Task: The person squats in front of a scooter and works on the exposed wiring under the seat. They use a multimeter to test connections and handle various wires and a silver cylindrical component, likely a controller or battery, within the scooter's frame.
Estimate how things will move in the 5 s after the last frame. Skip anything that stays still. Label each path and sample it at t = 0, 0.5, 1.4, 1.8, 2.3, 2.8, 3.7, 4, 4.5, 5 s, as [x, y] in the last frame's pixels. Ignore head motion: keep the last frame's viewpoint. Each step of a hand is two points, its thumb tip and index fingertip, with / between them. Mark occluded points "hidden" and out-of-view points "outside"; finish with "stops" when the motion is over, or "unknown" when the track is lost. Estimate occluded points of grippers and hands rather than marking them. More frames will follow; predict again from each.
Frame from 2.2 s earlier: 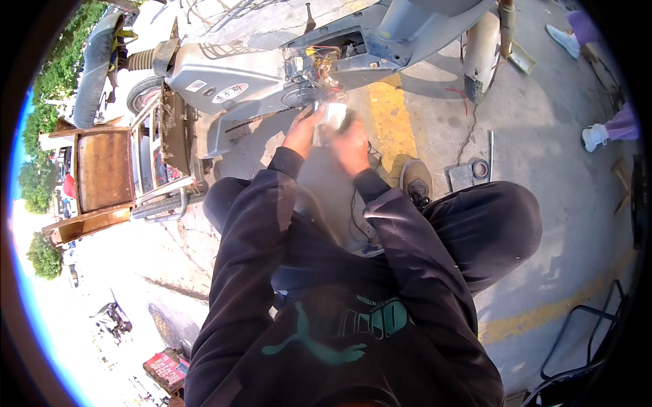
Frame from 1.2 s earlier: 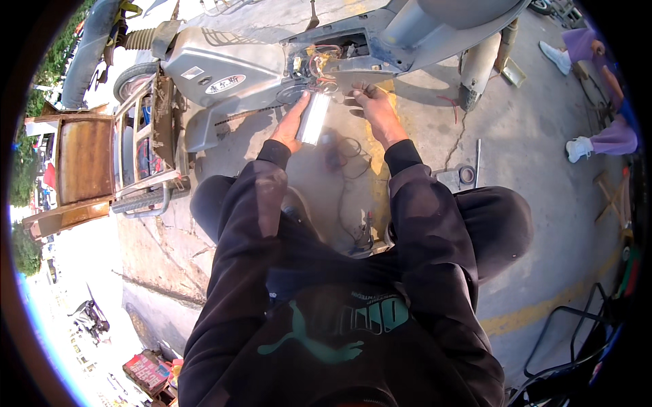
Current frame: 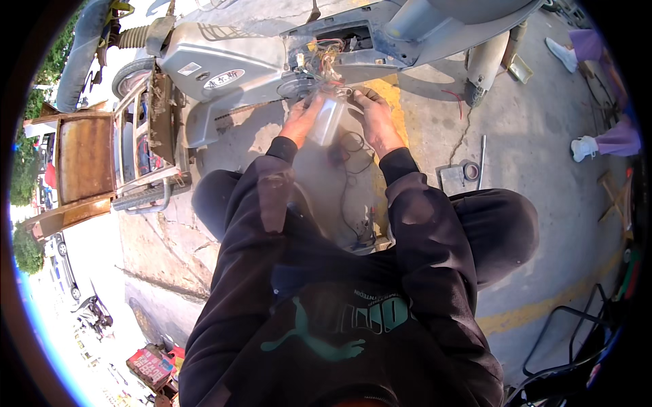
silver metal controller box: [326, 121] [328, 121] [334, 119] [324, 111] [328, 116] [323, 113] [331, 117] [345, 112] [332, 112] [339, 115]
small black electrical tape roll: [361, 95] [361, 94] [360, 95] [359, 95] [365, 95] [371, 96] hidden hidden [370, 95] [374, 97]
bundle of colored wires with connectors: [328, 65] [332, 65] [333, 66] [327, 60] [330, 64] [330, 59] [331, 63] [348, 61] [335, 62] [339, 61]
left hand: [322, 94]/[329, 93] [329, 96]/[333, 94] [340, 101]/[327, 89] [323, 88]/[326, 87] [331, 94]/[325, 88] [320, 88]/[321, 89] [337, 98]/[325, 88] [341, 91]/[332, 83] [331, 87]/[326, 83] [337, 94]/[332, 87]
right hand: [359, 91]/[355, 90] [341, 96]/[353, 95] [350, 81]/[356, 84] [361, 86]/[357, 88] [346, 94]/[349, 90] [382, 91]/[372, 90] [344, 91]/[351, 88] [366, 74]/[372, 76] [356, 93]/[358, 94] [360, 76]/[358, 77]

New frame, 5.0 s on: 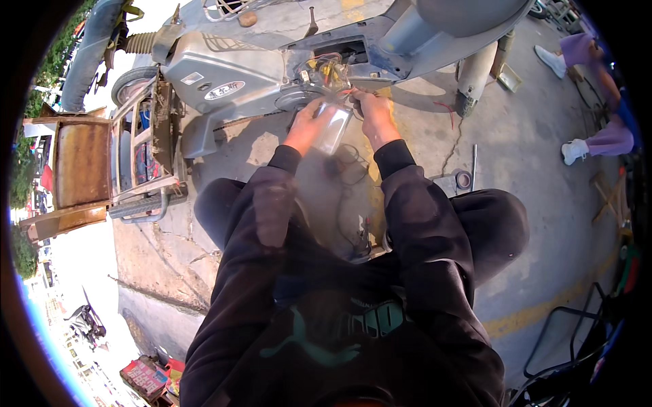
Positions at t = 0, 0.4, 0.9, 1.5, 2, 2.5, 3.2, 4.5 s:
small black electrical tape roll: [366, 110] [369, 111] [367, 109] [364, 107] hidden hidden hidden [403, 113]
left hand: [330, 107]/[325, 101] [320, 101]/[322, 100] [330, 100]/[328, 95] [322, 93]/[328, 97] [334, 105]/[327, 98] [327, 97]/[334, 95] [319, 94]/[335, 92] [319, 100]/[333, 100]
right hand: [352, 90]/[350, 91] [361, 100]/[357, 101] [341, 113]/[338, 105] [352, 111]/[351, 108] [337, 99]/[334, 100] [343, 92]/[331, 90] [354, 100]/[352, 93] [386, 100]/[384, 101]

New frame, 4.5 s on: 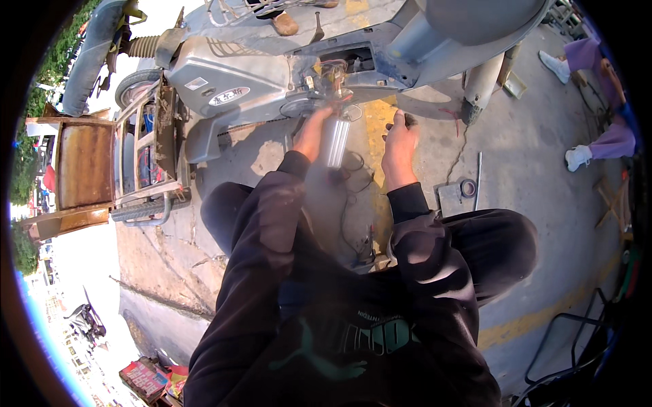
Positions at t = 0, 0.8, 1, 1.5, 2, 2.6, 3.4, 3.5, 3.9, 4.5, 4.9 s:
small black electrical tape roll: [409, 121] [375, 121] [369, 115] [354, 115] [367, 114] [368, 109] [365, 113] [365, 113] [368, 113] [374, 112] [375, 108]
left hand: [325, 108]/[338, 107] [322, 110]/[336, 104] [325, 110]/[340, 101] [332, 111]/[341, 102] [343, 131]/[330, 107] [339, 127]/[338, 105] stops
right hand: [392, 109]/[389, 109] [383, 116]/[373, 116] [383, 109]/[372, 105] [345, 110]/[345, 108] [345, 113]/[347, 117] [350, 108]/[356, 104] [350, 115]/[354, 105] [350, 115]/[354, 104] [352, 117]/[358, 105] [359, 106]/[359, 105] [355, 107]/[362, 102]

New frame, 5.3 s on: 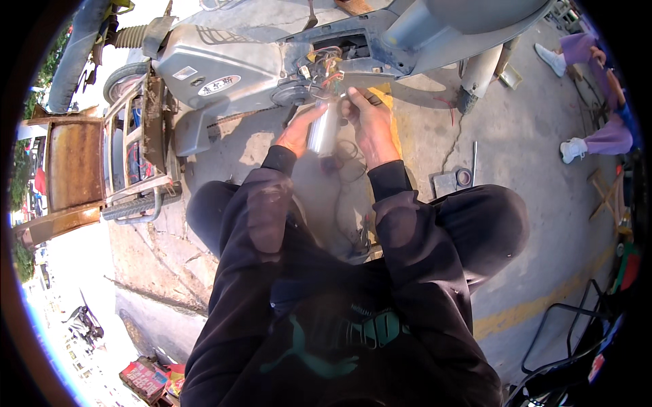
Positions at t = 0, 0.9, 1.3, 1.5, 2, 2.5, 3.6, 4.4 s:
silver metal controller box: [323, 130] [368, 115] [369, 123] [364, 125] [350, 124] [396, 93] [383, 108] [361, 126]
bundle of colored wires with connectors: [326, 73] [326, 73] [326, 73] [329, 74] [334, 72] [345, 51] [332, 65] [332, 65]
left hand: [323, 103]/[337, 102] [368, 119]/[349, 100] [317, 89]/[320, 89] [318, 81]/[322, 82] [331, 69]/[329, 68] [334, 37]/[339, 29] [342, 89]/[345, 85] [314, 109]/[317, 104]
right hand: [354, 91]/[355, 89] [380, 109]/[373, 112] [375, 111]/[371, 116] [371, 113]/[366, 118] [355, 120]/[360, 120] [408, 81]/[393, 85] [386, 110]/[356, 114] [371, 115]/[350, 122]

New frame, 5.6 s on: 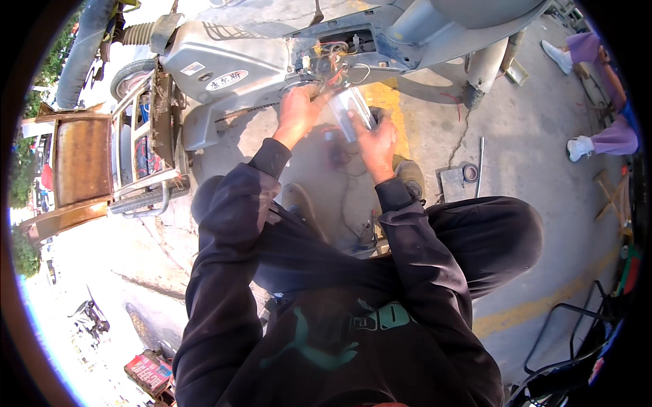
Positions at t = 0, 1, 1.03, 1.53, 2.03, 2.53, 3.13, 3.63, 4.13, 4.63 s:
silver metal controller box: [352, 113] [335, 117] [333, 117] [336, 120] [340, 125] [341, 122] [335, 119] stops
small black electrical tape roll: [377, 115] [369, 89] [368, 89] [369, 91] [372, 95] [370, 95] [374, 98] [367, 100] [367, 97] [355, 109]
left hand: [328, 97]/[323, 98] [326, 96]/[322, 95] [325, 96]/[321, 95] [333, 108]/[324, 98] [335, 110]/[324, 92] [337, 99]/[329, 89] [317, 86]/[322, 84] stops
right hand: [350, 114]/[369, 113] [350, 85]/[355, 88] [349, 86]/[352, 89] [347, 85]/[349, 85] [353, 89]/[354, 90] [355, 93]/[358, 92] [366, 97]/[365, 93] [356, 103]/[365, 94] [354, 92]/[357, 98] [347, 110]/[350, 101]

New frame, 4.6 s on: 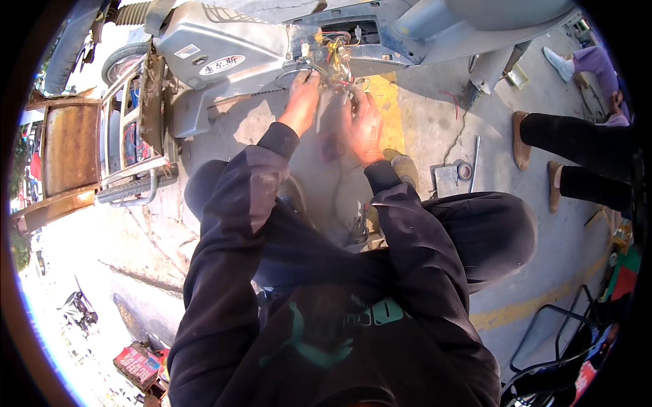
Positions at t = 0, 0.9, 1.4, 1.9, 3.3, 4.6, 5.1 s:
small black electrical tape roll: [354, 102] hidden hidden hidden [364, 92] [369, 107] [372, 108]
left hand: [315, 72]/[321, 71] [321, 74]/[329, 72] [321, 73]/[330, 72] [337, 89]/[330, 81] [335, 92]/[334, 91] [331, 90]/[332, 89] [331, 90]/[337, 92]
right hand: [346, 102]/[349, 93] [344, 82]/[339, 84] [346, 98]/[343, 92] [347, 91]/[344, 90] [352, 94]/[350, 92] [357, 101]/[358, 106] [362, 104]/[359, 103]

